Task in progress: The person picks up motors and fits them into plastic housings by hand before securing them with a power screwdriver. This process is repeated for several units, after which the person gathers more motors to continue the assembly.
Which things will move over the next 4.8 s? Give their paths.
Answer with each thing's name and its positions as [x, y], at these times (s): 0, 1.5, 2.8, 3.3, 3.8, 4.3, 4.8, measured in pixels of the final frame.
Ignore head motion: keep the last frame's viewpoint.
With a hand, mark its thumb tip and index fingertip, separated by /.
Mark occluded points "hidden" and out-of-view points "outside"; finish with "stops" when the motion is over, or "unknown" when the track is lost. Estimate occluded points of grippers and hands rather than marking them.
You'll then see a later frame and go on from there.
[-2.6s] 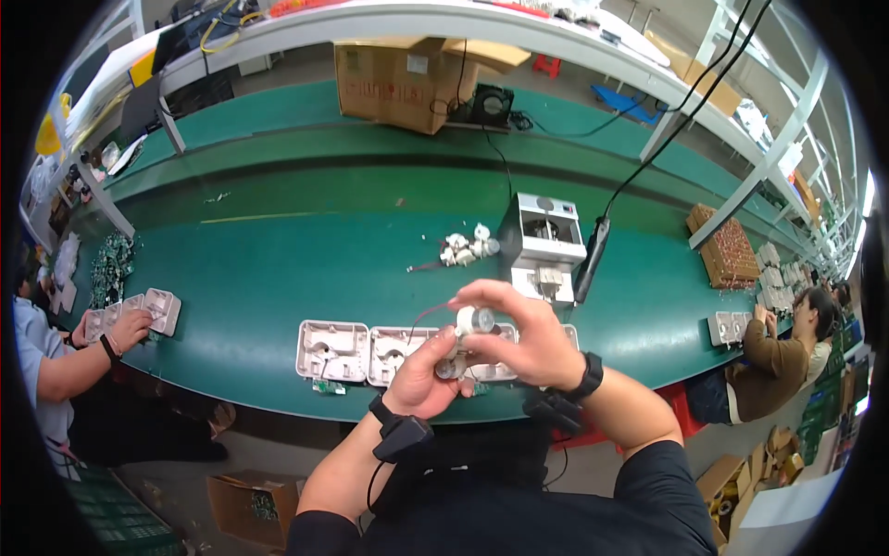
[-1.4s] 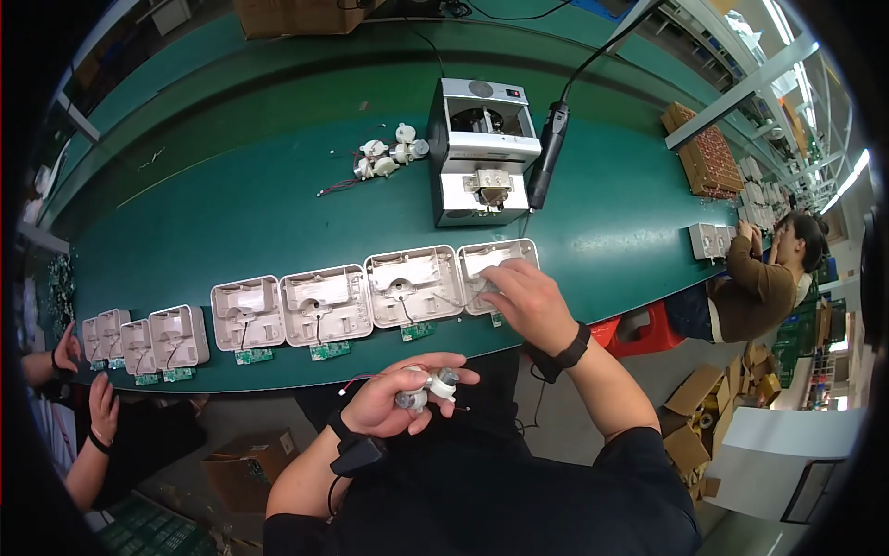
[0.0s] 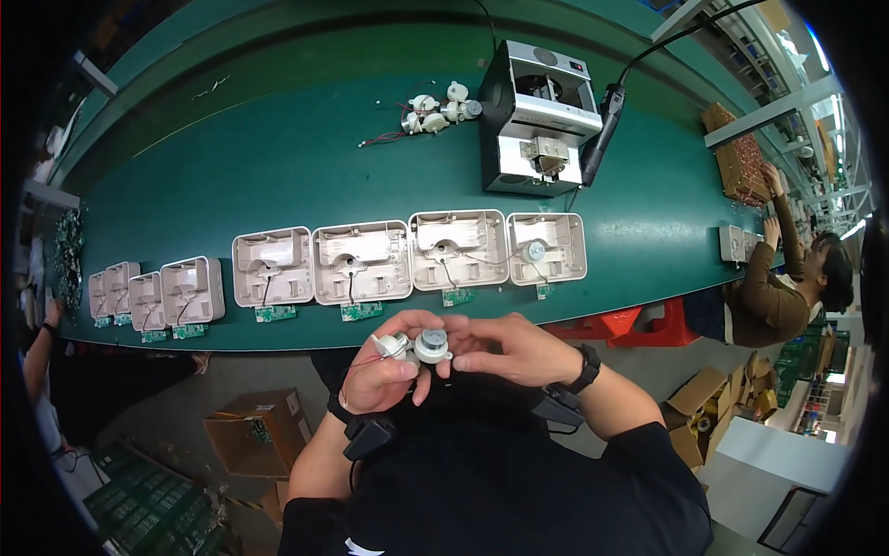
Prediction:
small round motor with wires: [432, 345] [445, 363] [447, 256] stops
small round motor with wires: [393, 346] [417, 372] [398, 340] [404, 340] [414, 360] [395, 353] [337, 276]
small round motor with wires: hidden hidden [391, 376] [379, 363] [386, 376] [369, 370] hidden
left hand: [410, 369]/[440, 316] [445, 383]/[445, 324] [406, 356]/[411, 316] [406, 357]/[407, 320] [421, 375]/[424, 332] [404, 369]/[396, 336] [348, 286]/[335, 266]
right hand: [460, 366]/[453, 348] [453, 374]/[448, 349] [456, 273]/[452, 255] [436, 333]/[431, 311] [442, 310]/[445, 309] [409, 394]/[402, 379] [474, 332]/[476, 310]

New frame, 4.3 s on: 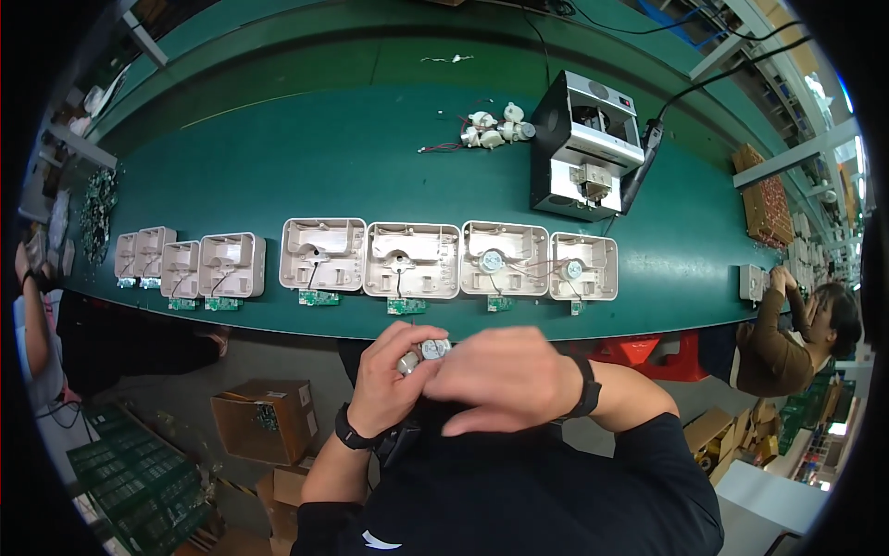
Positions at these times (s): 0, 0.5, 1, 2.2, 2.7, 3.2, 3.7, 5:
small round motor with wires: [433, 349] [387, 272] [389, 266] stops
small round motor with wires: [408, 361] hidden hidden [424, 356] [317, 294] [308, 257] [304, 257] [298, 257]
black electric screwdriver: [642, 164] [642, 164] [642, 164] [642, 164] [642, 164] [642, 164] [642, 164] [664, 179]
left hand: [440, 364]/[437, 333] [395, 282]/[386, 262] [396, 282]/[384, 242] [434, 367]/[430, 335] [336, 306]/[324, 278] [315, 265]/[308, 242] [306, 281]/[290, 255] [293, 266]/[277, 254]
right hand: [452, 381]/[450, 366] [511, 336]/[515, 315] [516, 338]/[524, 326] [428, 316]/[430, 320] [455, 392]/[455, 375] [563, 330]/[568, 310] [571, 318]/[577, 299] [667, 140]/[664, 147]

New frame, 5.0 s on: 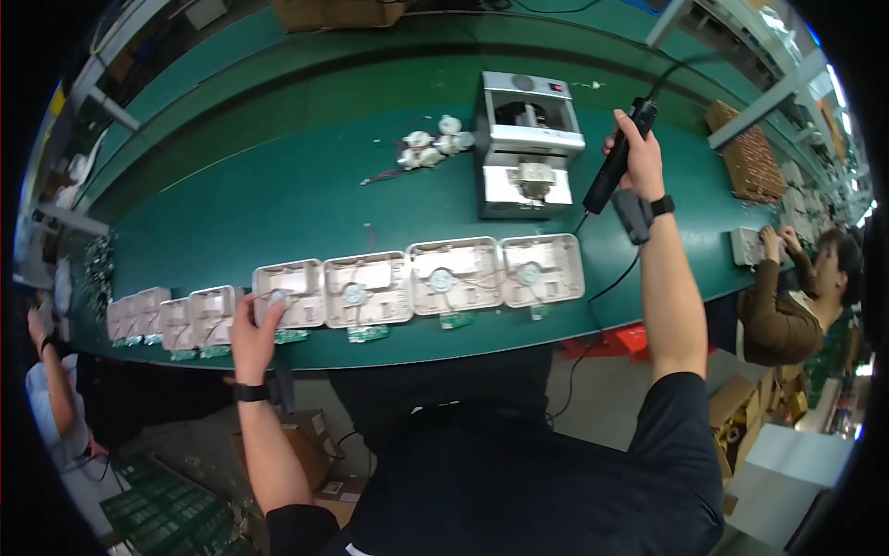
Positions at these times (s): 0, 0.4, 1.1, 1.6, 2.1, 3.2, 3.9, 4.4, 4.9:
black electric screwdriver: [620, 156] [644, 231] [650, 188] [573, 128] [628, 238] [628, 222] [586, 271] [577, 255] [542, 231]
left hand: [273, 307]/[259, 297] [275, 302]/[261, 298] [274, 299]/[264, 290] [277, 298]/[267, 280] [279, 299]/[271, 275] stops
right hand: [616, 113]/[616, 121] [634, 199]/[642, 197] [626, 141]/[627, 142] [522, 90]/[519, 107] [614, 193]/[611, 190] [597, 179]/[601, 177] [579, 223]/[587, 205] [570, 225]/[580, 218] [516, 174]/[526, 167]

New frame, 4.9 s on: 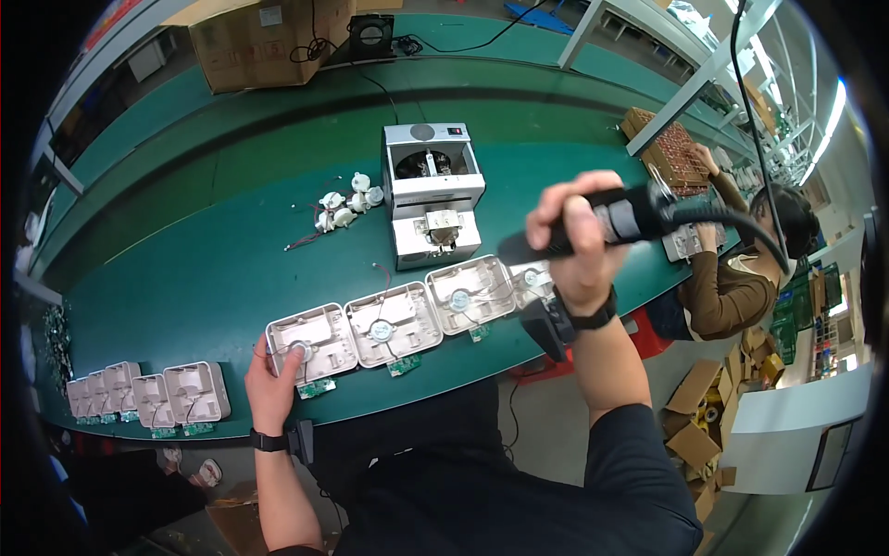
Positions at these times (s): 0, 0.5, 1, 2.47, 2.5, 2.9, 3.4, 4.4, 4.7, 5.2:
small round motor with wires: [299, 352] [303, 350] [299, 351] [301, 347] [301, 347] [301, 347] [302, 346] [333, 344] stops
white plastic housing: [311, 343] [314, 344] [311, 343] [310, 340] [310, 340] [310, 340] [315, 338] [347, 336] stops
black electric screwdriver: [586, 227] [541, 233] [545, 272] [522, 243] [533, 235] [496, 169] [505, 264] [497, 206] [486, 269] [470, 278]
left hand: [295, 350]/[277, 332] [299, 350]/[275, 331] [297, 350]/[273, 328] [457, 311]/[454, 289] [456, 309]/[454, 286] [387, 331]/[371, 298] [288, 351]/[269, 335] [328, 348]/[301, 328] stops
right hand: [561, 197]/[562, 193] [512, 211]/[517, 202] [523, 259]/[534, 240] [481, 239]/[489, 229] [484, 228]/[491, 220] [468, 150]/[471, 155] [474, 255]/[484, 238] [465, 186]/[470, 180] [459, 259]/[466, 242] [434, 276]/[444, 258]

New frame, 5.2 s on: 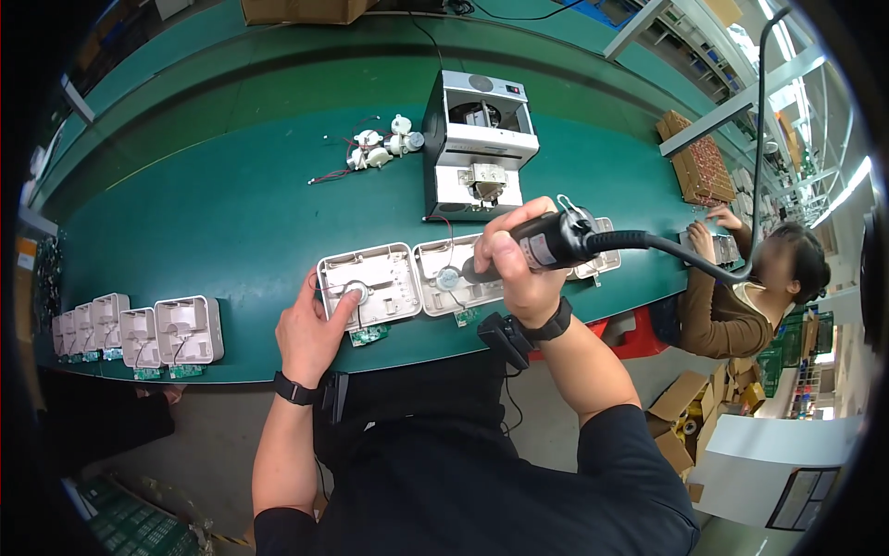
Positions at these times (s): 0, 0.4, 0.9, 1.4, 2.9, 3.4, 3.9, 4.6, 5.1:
small round motor with wires: [356, 292] [382, 289] [392, 285] [393, 288] [430, 276] [440, 272] [443, 271] [450, 271] [451, 271]
white plastic housing: [369, 285] [395, 281] [405, 280] [407, 284] [442, 272] [451, 269] [452, 270] [463, 266] [463, 266]
black electric screwdriver: [531, 246] [586, 153] [558, 233] [549, 245] [593, 154] [564, 236] [525, 241] [575, 182] [562, 184]
left hand: [354, 296]/[324, 271] [383, 292]/[348, 263] [392, 290]/[351, 260] [396, 293]/[355, 261] [431, 282]/[394, 248] [441, 278]/[403, 241] [443, 279]/[405, 243] [455, 279]/[413, 241] [456, 279]/[412, 242]
right hand: [494, 237]/[505, 220] [561, 122]/[562, 117] [529, 218]/[538, 200] [519, 235]/[529, 214] [573, 123]/[574, 118] [535, 218]/[542, 200] [482, 236]/[499, 218] [554, 142]/[554, 140] [550, 154]/[546, 144]

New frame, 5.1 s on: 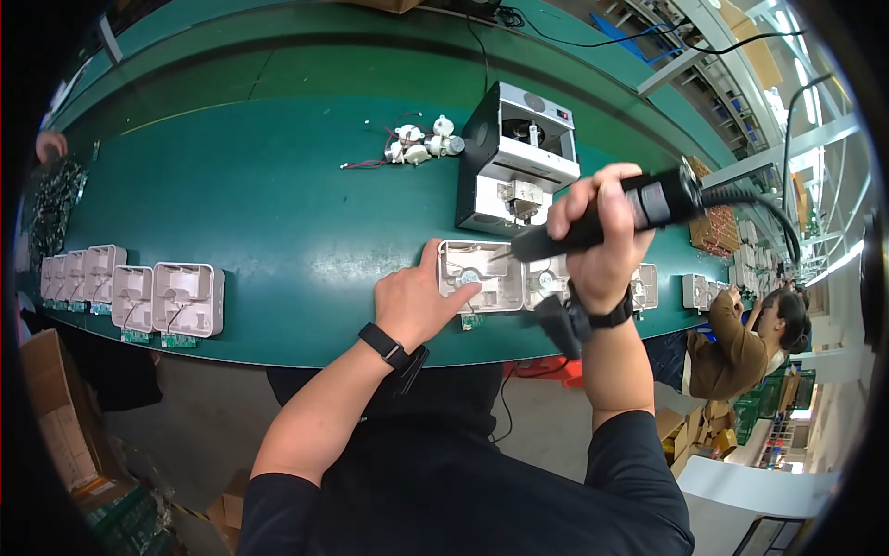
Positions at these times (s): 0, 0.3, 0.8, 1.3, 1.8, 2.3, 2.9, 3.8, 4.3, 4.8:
small round motor with wires: [469, 279] hidden hidden hidden hidden hidden hidden hidden [499, 281] [499, 281]
white plastic housing: [481, 275] [479, 276] [481, 274] [477, 275] [473, 276] [470, 273] [464, 274] [466, 275] [505, 278] [505, 278]
black electric screwdriver: [608, 217] [547, 265] [537, 264] [530, 270] [525, 237] [530, 244] [522, 231] [532, 241] [480, 271] [326, 264]
left hand: [473, 288]/[434, 243] [475, 289]/[437, 244] [473, 285]/[442, 247] [474, 288]/[435, 246] [477, 288]/[440, 248] [475, 286]/[436, 246] [468, 288]/[434, 245] [474, 290]/[433, 247] [441, 357]/[433, 290] [360, 317]/[349, 310]
right hand: [604, 187]/[599, 175] [510, 261]/[524, 229] [500, 257]/[519, 231] [487, 262]/[509, 234] [480, 230]/[497, 219] [484, 232]/[503, 221] [478, 224]/[499, 216] [478, 228]/[498, 211] [431, 269]/[450, 244] [394, 301]/[411, 272]

